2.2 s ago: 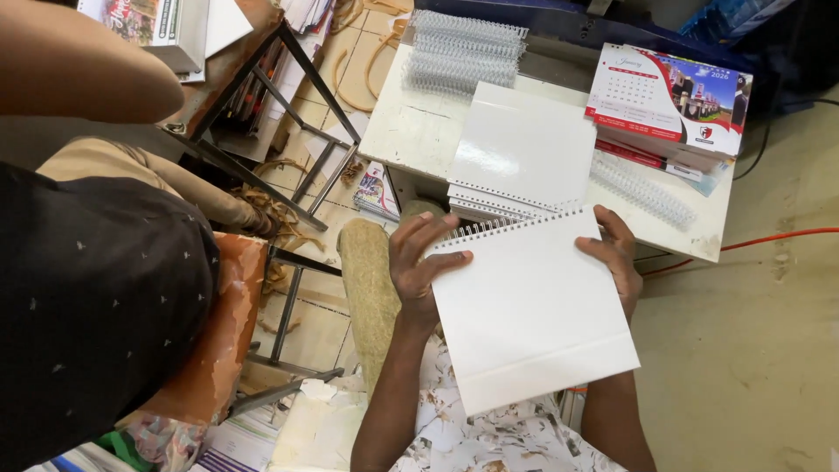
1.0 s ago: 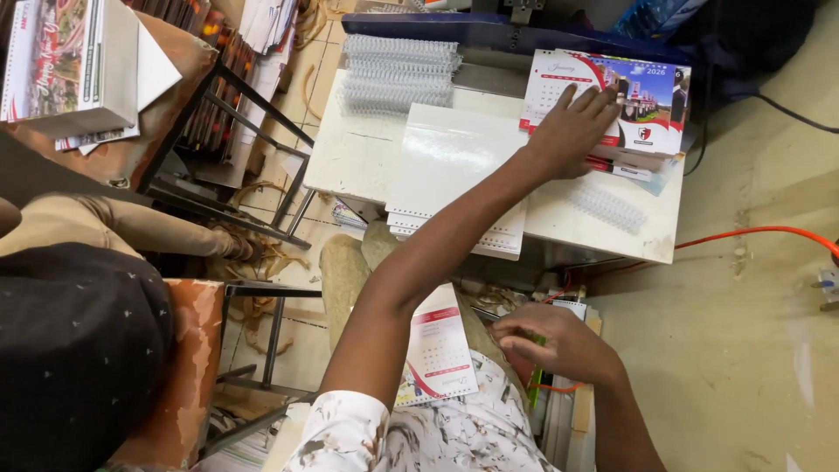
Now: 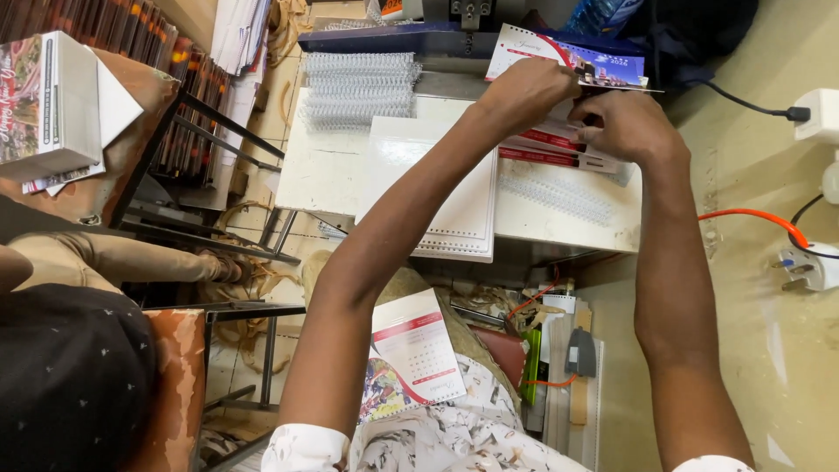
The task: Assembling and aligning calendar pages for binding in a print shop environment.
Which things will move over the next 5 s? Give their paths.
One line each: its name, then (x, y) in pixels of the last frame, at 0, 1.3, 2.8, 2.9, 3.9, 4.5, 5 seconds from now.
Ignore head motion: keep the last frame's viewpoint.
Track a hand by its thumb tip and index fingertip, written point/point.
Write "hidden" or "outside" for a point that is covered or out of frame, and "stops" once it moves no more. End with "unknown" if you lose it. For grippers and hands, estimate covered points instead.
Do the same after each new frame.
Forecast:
set of printed calendar pages: (572, 60) (591, 12) outside (602, 2) (589, 52) (483, 143) (406, 161)
left hand: (549, 90)/(557, 98) (567, 47)/(572, 31) (503, 29)/(558, 11) (529, 40)/(563, 20) (541, 56)/(566, 61) (475, 193)/(485, 182) (356, 164)/(343, 132)
right hand: (580, 135)/(572, 122) (564, 161)/(567, 107) (555, 114)/(560, 101) (557, 129)/(567, 101) (623, 86)/(615, 82) (549, 138)/(526, 133) (465, 146)/(470, 122)

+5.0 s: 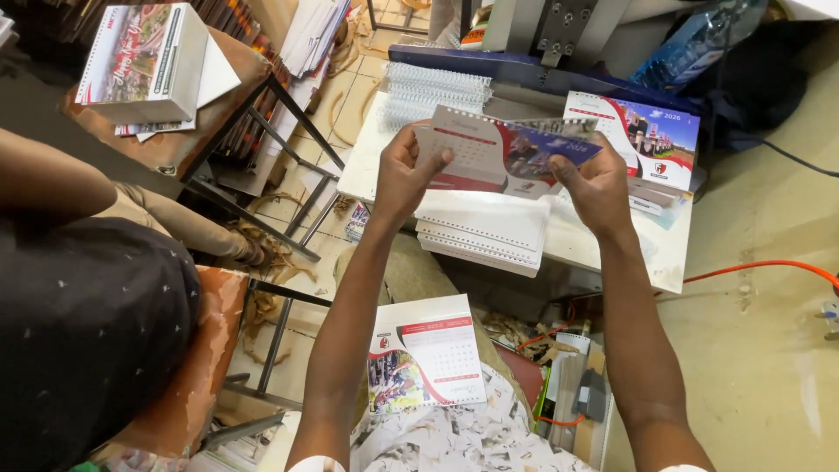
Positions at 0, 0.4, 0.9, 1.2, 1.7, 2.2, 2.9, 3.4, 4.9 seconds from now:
set of printed calendar pages: (509, 155) (497, 180) (513, 189) (535, 182) (488, 246) (489, 294) (513, 195) (510, 191) (471, 227)
white punched backing card: (482, 207) (482, 207) (482, 207) (485, 210) (489, 218) (490, 272) (518, 177) (511, 163) (471, 212)
left hand: (456, 153)/(444, 125) (467, 175)/(452, 164) (492, 208)/(455, 142) (458, 278)/(476, 256) (427, 249)/(426, 271) (441, 302)/(440, 291) (480, 205)/(465, 186) (475, 216)/(461, 190) (428, 263)/(432, 265)
right hand: (552, 156)/(558, 136) (535, 190)/(540, 173) (566, 194)/(568, 187) (599, 204)/(591, 192) (506, 285)/(501, 276) (534, 298)/(531, 280) (553, 206)/(564, 180) (540, 201)/(545, 185) (604, 236)/(619, 223)

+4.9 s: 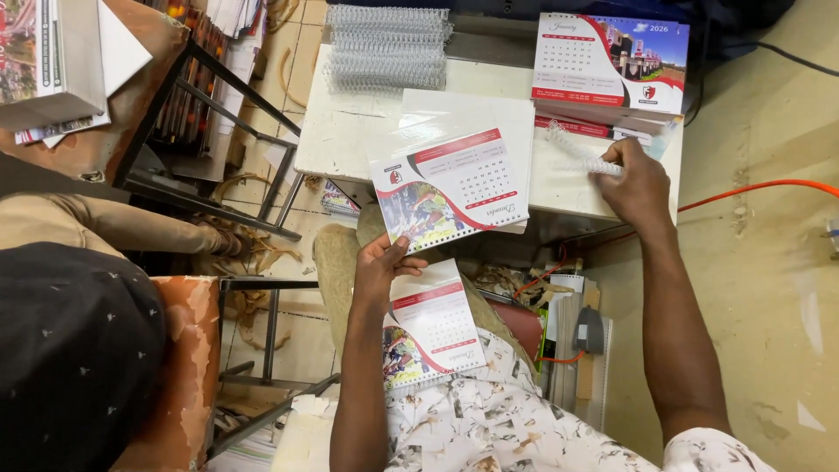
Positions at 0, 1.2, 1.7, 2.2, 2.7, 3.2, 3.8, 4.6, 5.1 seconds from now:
white binding wire coil: (583, 152) (582, 150) (595, 148) (600, 155) (601, 157) (600, 165) (505, 244) (474, 266) (468, 257)
right hand: (593, 178)/(608, 161) (616, 154)/(609, 149) (614, 158)/(619, 150) (631, 162)/(634, 156) (610, 161)/(610, 147) (612, 155)/(610, 152) (466, 261)/(462, 257) (425, 262)/(423, 256) (428, 252)/(431, 252)

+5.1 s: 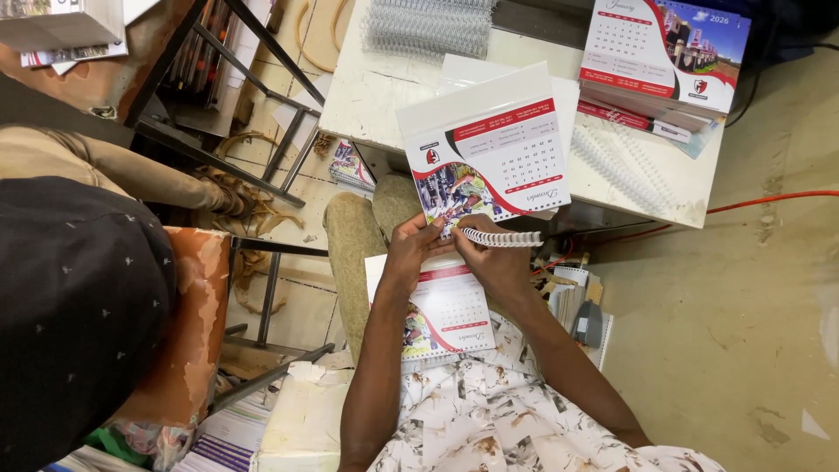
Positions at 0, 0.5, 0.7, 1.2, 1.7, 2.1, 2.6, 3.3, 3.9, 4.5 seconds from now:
white binding wire coil: (498, 237) (513, 228) (504, 224) (504, 221) (501, 217) (505, 222) (503, 223) (498, 230) stops
left hand: (444, 221)/(449, 215) (450, 232)/(447, 212) (447, 232)/(447, 214) (446, 229)/(451, 234) (448, 226)/(448, 229) (453, 223)/(452, 232) (445, 217)/(439, 218) (450, 219)/(436, 196) stops
right hand: (457, 228)/(460, 229) (469, 238)/(489, 262) (469, 237)/(472, 253) (465, 232)/(474, 254) (464, 241)/(471, 250) (465, 227)/(467, 238) (487, 215)/(483, 234) (502, 218)/(500, 247) (531, 222)/(522, 231) (546, 220)/(536, 228)

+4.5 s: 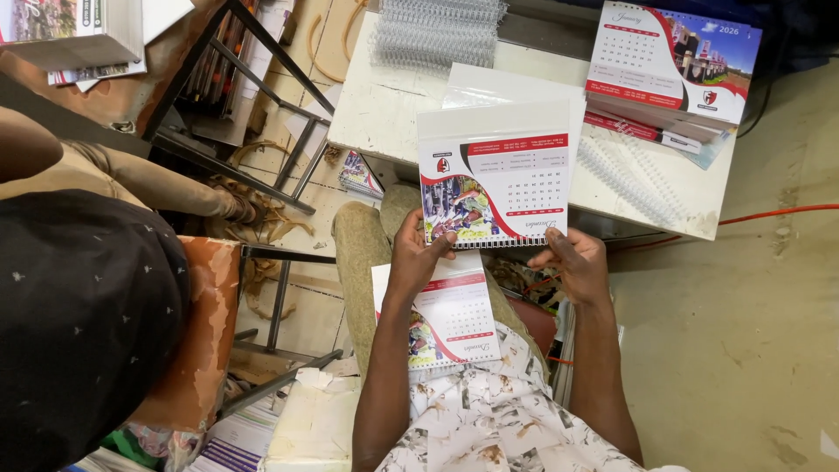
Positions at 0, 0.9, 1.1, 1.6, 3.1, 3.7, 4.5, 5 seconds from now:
set of printed calendar pages: (494, 190) (488, 197) (489, 197) (488, 196) (481, 194) (484, 199) (470, 286) (432, 336)
white punched backing card: (494, 174) (485, 182) (487, 181) (486, 180) (481, 179) (483, 183) (471, 261) (429, 318)
white binding wire coil: (498, 243) (493, 251) (495, 250) (495, 248) (486, 248) (487, 255) (462, 327) (438, 382)
left hand: (456, 234)/(439, 208) (462, 240)/(440, 218) (458, 237)/(435, 218) (468, 246)/(437, 215) (455, 242)/(429, 219) (441, 251)/(439, 260) (416, 319)/(395, 301) (402, 367)/(367, 324)
right hand: (552, 233)/(542, 240) (531, 236)/(527, 251) (541, 242)/(532, 254) (527, 244)/(535, 276) (521, 235)/(510, 262) (507, 245)/(503, 273) (494, 316)/(496, 302) (498, 340)/(516, 347)

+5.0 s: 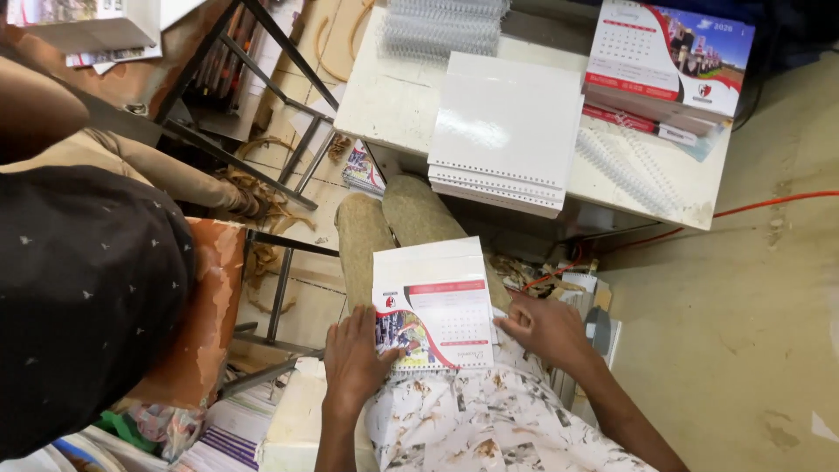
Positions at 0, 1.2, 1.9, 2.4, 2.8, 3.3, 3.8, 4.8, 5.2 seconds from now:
set of printed calendar pages: (669, 56) (683, 54) (669, 56) (623, 99) (537, 171) (526, 159) (527, 168) (519, 165) (507, 163)
left hand: (402, 349)/(369, 307) (642, 68)/(652, 71) (633, 88)/(667, 66) (591, 157)/(620, 136) (542, 219)/(551, 200) (447, 135)/(467, 161) (484, 161)/(491, 175) (455, 150)/(477, 169) (454, 151)/(472, 164)
right hand: (498, 323)/(515, 330) (655, 164)/(656, 166) (656, 136)/(652, 133) (688, 126)/(665, 105) (573, 205)/(562, 192) (548, 208)/(533, 164) (565, 205)/(537, 165) (511, 230)/(502, 201) (534, 205)/(521, 199)

